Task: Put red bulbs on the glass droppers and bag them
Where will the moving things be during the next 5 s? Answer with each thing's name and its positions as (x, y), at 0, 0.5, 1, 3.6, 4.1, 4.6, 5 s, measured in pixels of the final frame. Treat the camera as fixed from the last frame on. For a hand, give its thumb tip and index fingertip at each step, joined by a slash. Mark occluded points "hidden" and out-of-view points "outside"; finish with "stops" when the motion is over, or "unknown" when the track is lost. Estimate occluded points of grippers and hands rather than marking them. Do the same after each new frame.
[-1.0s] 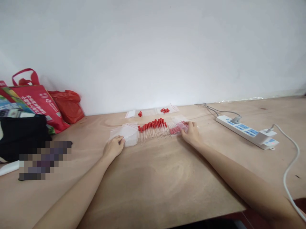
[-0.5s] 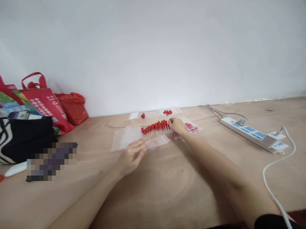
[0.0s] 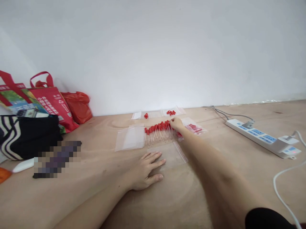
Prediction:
clear zip bag: (163, 150) (168, 156) (168, 156) (169, 153) stops
glass dropper with red bulb: (173, 128) (192, 135) (188, 142) (172, 156) stops
glass dropper with red bulb: hidden hidden (174, 131) (173, 128) (188, 127) (193, 137) (181, 145)
right hand: (171, 122)/(169, 124) (199, 126)/(198, 125) (194, 133)/(194, 134) (170, 126)/(171, 126) (188, 121)/(190, 118) (195, 131)/(198, 129) (186, 141)/(190, 139)

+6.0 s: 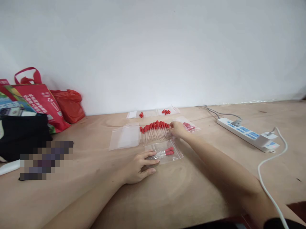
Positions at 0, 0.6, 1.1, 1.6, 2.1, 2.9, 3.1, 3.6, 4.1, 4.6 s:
glass dropper with red bulb: (169, 130) (171, 127) (185, 134) (170, 144) (165, 148) (164, 152) (164, 152) (164, 152) (164, 152) hidden
glass dropper with red bulb: hidden hidden hidden hidden hidden (167, 130) (167, 130) (171, 125) (181, 136) (170, 146)
left hand: (154, 171)/(160, 163) (153, 171)/(160, 162) (154, 170)/(160, 162) (153, 170)/(160, 162) (154, 170)/(160, 162) (151, 161)/(157, 153) (152, 165)/(157, 156) (151, 164)/(158, 158) (152, 164)/(158, 158) (152, 163)/(157, 153)
right hand: (171, 130)/(169, 130) (170, 123)/(170, 122) (188, 128)/(192, 128) (173, 141)/(177, 139) (172, 147)/(169, 146) (170, 132)/(169, 130) (165, 130)/(164, 127) (170, 128)/(170, 119) (180, 134)/(186, 128) (173, 143)/(175, 142)

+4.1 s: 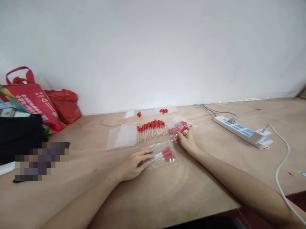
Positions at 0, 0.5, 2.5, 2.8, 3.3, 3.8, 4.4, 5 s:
glass dropper with red bulb: (178, 134) (167, 145) (160, 150) (160, 150) (160, 150) hidden hidden hidden
glass dropper with red bulb: hidden (164, 128) hidden (184, 134) (179, 138) (176, 140) (163, 149) hidden
right hand: (177, 133)/(183, 127) (170, 142)/(172, 141) unknown

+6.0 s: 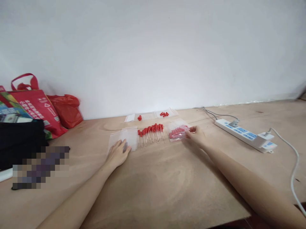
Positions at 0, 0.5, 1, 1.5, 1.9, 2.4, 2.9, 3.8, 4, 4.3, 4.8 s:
clear zip bag: (123, 139) (128, 139) (147, 155) (152, 160) (156, 164) (157, 163) (157, 162) (154, 159) (155, 159) (157, 157) (157, 157)
glass dropper with red bulb: hidden (164, 133) (163, 132) (163, 129) (184, 137) (180, 143) (176, 148) (165, 160) (163, 159) stops
left hand: (129, 147)/(125, 140) (121, 140)/(123, 137) (143, 168)/(148, 156) (148, 177)/(154, 164) (151, 179)/(158, 167) (151, 179)/(158, 166) (152, 178)/(158, 164) (152, 173)/(158, 159) (151, 173)/(157, 159) (150, 172)/(155, 161) (150, 170)/(157, 161)
right hand: (186, 131)/(190, 130) (166, 136)/(165, 136) (162, 137)/(161, 135) (164, 134)/(161, 130) (179, 141)/(178, 134) (177, 142)/(178, 137) (175, 144)/(179, 143) (170, 162)/(173, 158) (168, 160)/(172, 157) (170, 154)/(171, 155) (167, 160)/(165, 156)

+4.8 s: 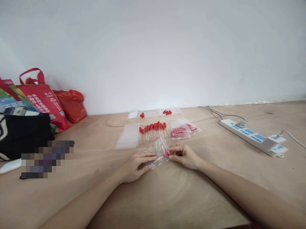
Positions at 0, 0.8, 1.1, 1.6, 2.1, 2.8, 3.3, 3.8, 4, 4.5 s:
glass dropper with red bulb: hidden (166, 130) (165, 130) (178, 129) (178, 139) (163, 154) stops
glass dropper with red bulb: hidden hidden hidden hidden hidden hidden (164, 131) (164, 131) (163, 131) (185, 138)
left hand: (151, 167)/(158, 159) (151, 167)/(158, 160) (149, 165)/(158, 160) (146, 161)/(156, 158) (147, 162)/(157, 157) (150, 164)/(156, 151) (149, 163)/(155, 156) (142, 167)/(154, 155) (143, 168)/(154, 157) (145, 167)/(155, 157)
right hand: (168, 158)/(166, 154) (174, 140)/(173, 140) (167, 131)/(166, 127) (176, 131)/(179, 120) (177, 137)/(184, 132) (169, 152)/(170, 157) (173, 145)/(174, 144) (164, 131)/(163, 127) (163, 130)/(165, 123) (185, 137)/(189, 129)

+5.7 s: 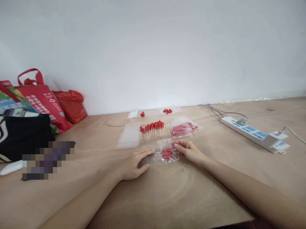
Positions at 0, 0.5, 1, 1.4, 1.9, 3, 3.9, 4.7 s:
glass dropper with red bulb: hidden (163, 129) (163, 129) (182, 133) (174, 141) (162, 150) (162, 150) hidden
glass dropper with red bulb: hidden hidden hidden (168, 129) (168, 129) (167, 130) (181, 135) (166, 145)
right hand: (173, 145)/(172, 146) (168, 132)/(166, 131) (164, 129)/(164, 125) (181, 133)/(186, 120) (179, 135)/(181, 135) (166, 130)/(164, 127) (182, 134)/(186, 129) (171, 141)/(174, 139)

